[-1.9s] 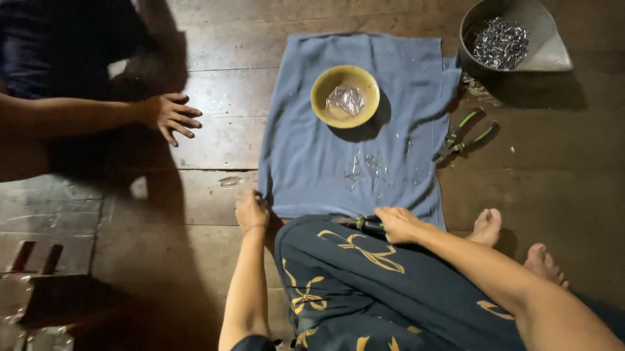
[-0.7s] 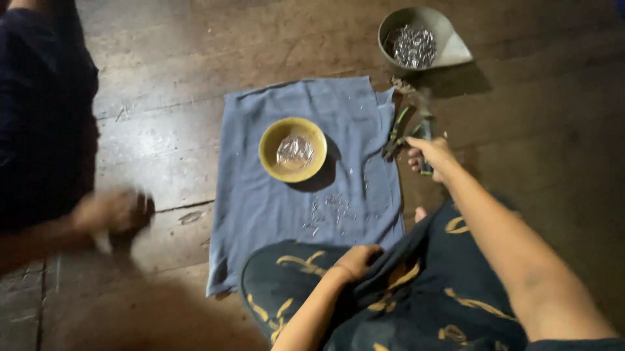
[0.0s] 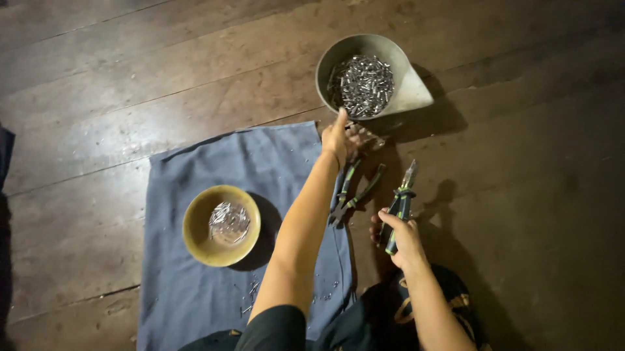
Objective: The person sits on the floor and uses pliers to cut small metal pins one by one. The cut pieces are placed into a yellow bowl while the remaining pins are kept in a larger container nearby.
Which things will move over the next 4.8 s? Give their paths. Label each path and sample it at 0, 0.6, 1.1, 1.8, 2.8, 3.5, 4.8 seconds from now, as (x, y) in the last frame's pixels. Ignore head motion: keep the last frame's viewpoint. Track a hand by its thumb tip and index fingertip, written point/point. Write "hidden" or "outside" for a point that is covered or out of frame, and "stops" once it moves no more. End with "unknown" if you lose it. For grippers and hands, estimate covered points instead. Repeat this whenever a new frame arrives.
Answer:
large black and green pliers: (401, 203) (403, 197) (360, 199) (286, 167) (265, 107) (265, 136) (283, 253)
gray spouted container of pins: (368, 78) (337, 105) (328, 112) (328, 112) (314, 67) (302, 83) (302, 83)
blue cloth: (244, 244) (244, 244) (244, 244) (241, 244) (233, 202) (225, 188) (225, 188)
left hand: (347, 105)/(347, 118) (317, 141)/(314, 139) (187, 227)/(165, 212) (196, 205)/(182, 185) (186, 154)/(164, 135) (186, 346)/(147, 343) (150, 342)/(132, 345)
right hand: (378, 212)/(379, 211) (381, 210)/(384, 207) (355, 222)/(375, 213) (290, 181)/(300, 163) (272, 121)/(277, 103) (266, 150)/(279, 131) (286, 271)/(304, 256)

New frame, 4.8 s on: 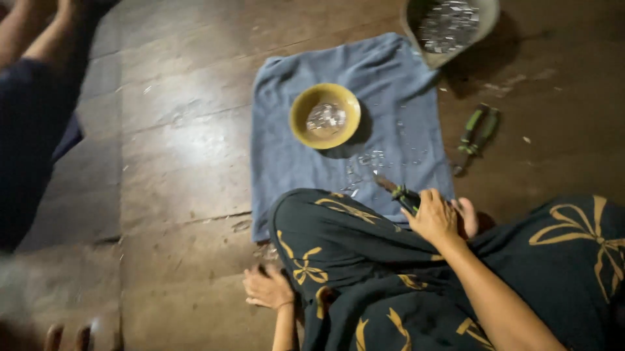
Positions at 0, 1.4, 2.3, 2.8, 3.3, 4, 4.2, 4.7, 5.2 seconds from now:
large black and green pliers: (401, 195) (465, 95) (408, 142) (406, 143) (401, 135) (393, 144) (393, 144) (381, 158) (369, 172)
small metal pin: hidden hidden hidden hidden hidden hidden (359, 173) (346, 155) (344, 156)
left hand: (269, 265)/(254, 266) (427, 241)/(425, 240) (374, 201)/(372, 201) (363, 187)/(359, 175) (351, 171)/(356, 165) (357, 169)/(359, 171) (366, 183)/(363, 183) (345, 157)/(342, 152) (344, 157)/(339, 155)
right hand: (404, 211)/(423, 199) (452, 140)/(468, 129) (393, 149)/(399, 163) (395, 154)/(402, 163) (391, 148)/(399, 158) (400, 140)/(391, 156) (402, 144)/(393, 156) (388, 164)/(385, 164) (371, 175)/(375, 174)

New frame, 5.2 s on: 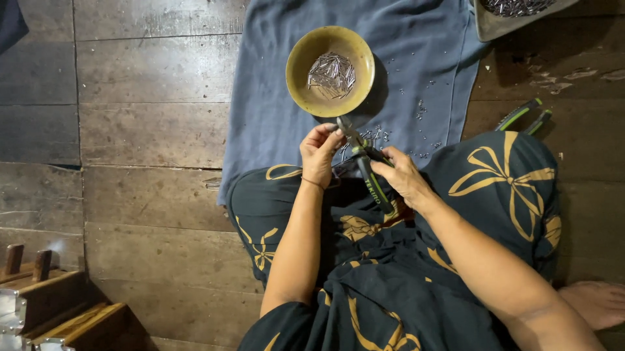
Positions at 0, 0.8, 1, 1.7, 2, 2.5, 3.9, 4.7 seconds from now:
small metal pin: (340, 130) (341, 125) (343, 125) (353, 134) (352, 135) (343, 126) (351, 128) (342, 125)
left hand: (340, 131)/(335, 127) (343, 128)/(340, 125) (343, 129)/(340, 126) (354, 134)/(353, 135) (352, 136)/(352, 135) (344, 126)/(346, 126) (352, 129)/(351, 129) (341, 125)/(344, 126)
right hand: (365, 163)/(371, 160) (370, 146)/(357, 173) (370, 147)/(354, 172) (351, 181)/(356, 189) (350, 187)/(353, 189) (373, 167)/(370, 155) (348, 179)/(351, 182) (355, 161)/(367, 160)

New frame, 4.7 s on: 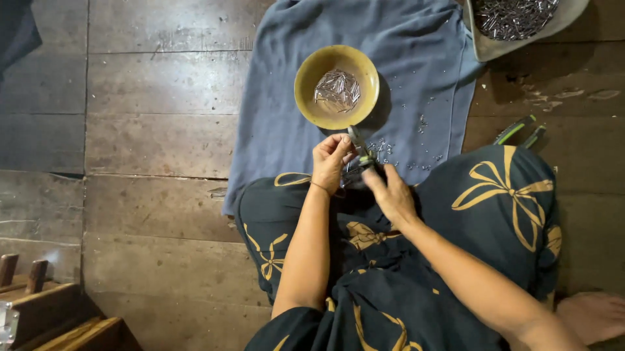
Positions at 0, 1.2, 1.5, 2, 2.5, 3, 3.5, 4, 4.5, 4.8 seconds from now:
large black and green pliers: (368, 163) (367, 168) (367, 171) (384, 180) (384, 181) (378, 174) (376, 172) (374, 179) stops
small metal pin: (350, 137) (354, 136) (355, 138) (373, 149) (375, 149) (364, 148) (346, 153) (352, 147) stops
left hand: (349, 136)/(351, 137) (354, 140)/(351, 135) (357, 140)/(353, 138) (374, 149)/(371, 148) (372, 148)/(372, 150) (357, 146)/(365, 148) (351, 152)/(352, 150) (348, 151)/(347, 145) stops
right hand: (364, 170)/(374, 170) (369, 161)/(353, 175) (359, 175)/(358, 183) (368, 196)/(370, 210) (369, 208)/(372, 215) (364, 193)/(368, 192) (381, 191)/(389, 171) (382, 176)/(369, 189) (382, 169)/(372, 192) (365, 186)/(363, 194)

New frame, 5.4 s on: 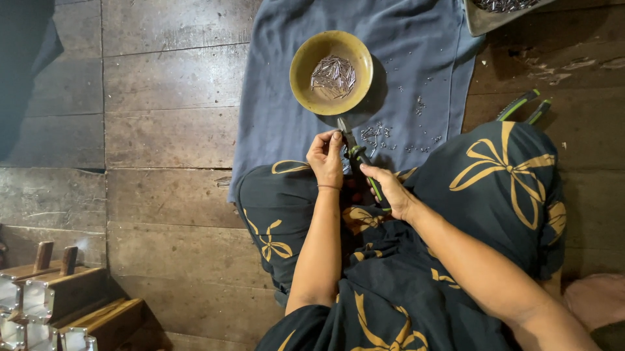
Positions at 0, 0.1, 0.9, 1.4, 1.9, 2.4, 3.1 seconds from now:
large black and green pliers: (360, 160) (362, 161) (376, 158) (540, 57) (537, 100) (618, 56) (397, 128)
small black and green cutters: (524, 108) (524, 108) (524, 108) (524, 108) (510, 118) (544, 81) (544, 81)
left hand: (337, 132)/(337, 132) (343, 131)/(340, 130) (313, 112)/(317, 111) (427, 200)/(431, 193) (402, 191)/(398, 167) (399, 192)/(397, 187) (341, 147)/(339, 136)
right hand: (352, 163)/(360, 180) (358, 165)/(365, 179) (363, 173)/(367, 184) (541, 92)/(557, 59) (545, 115)/(559, 91) (590, 97)/(615, 91) (387, 152)/(393, 144)

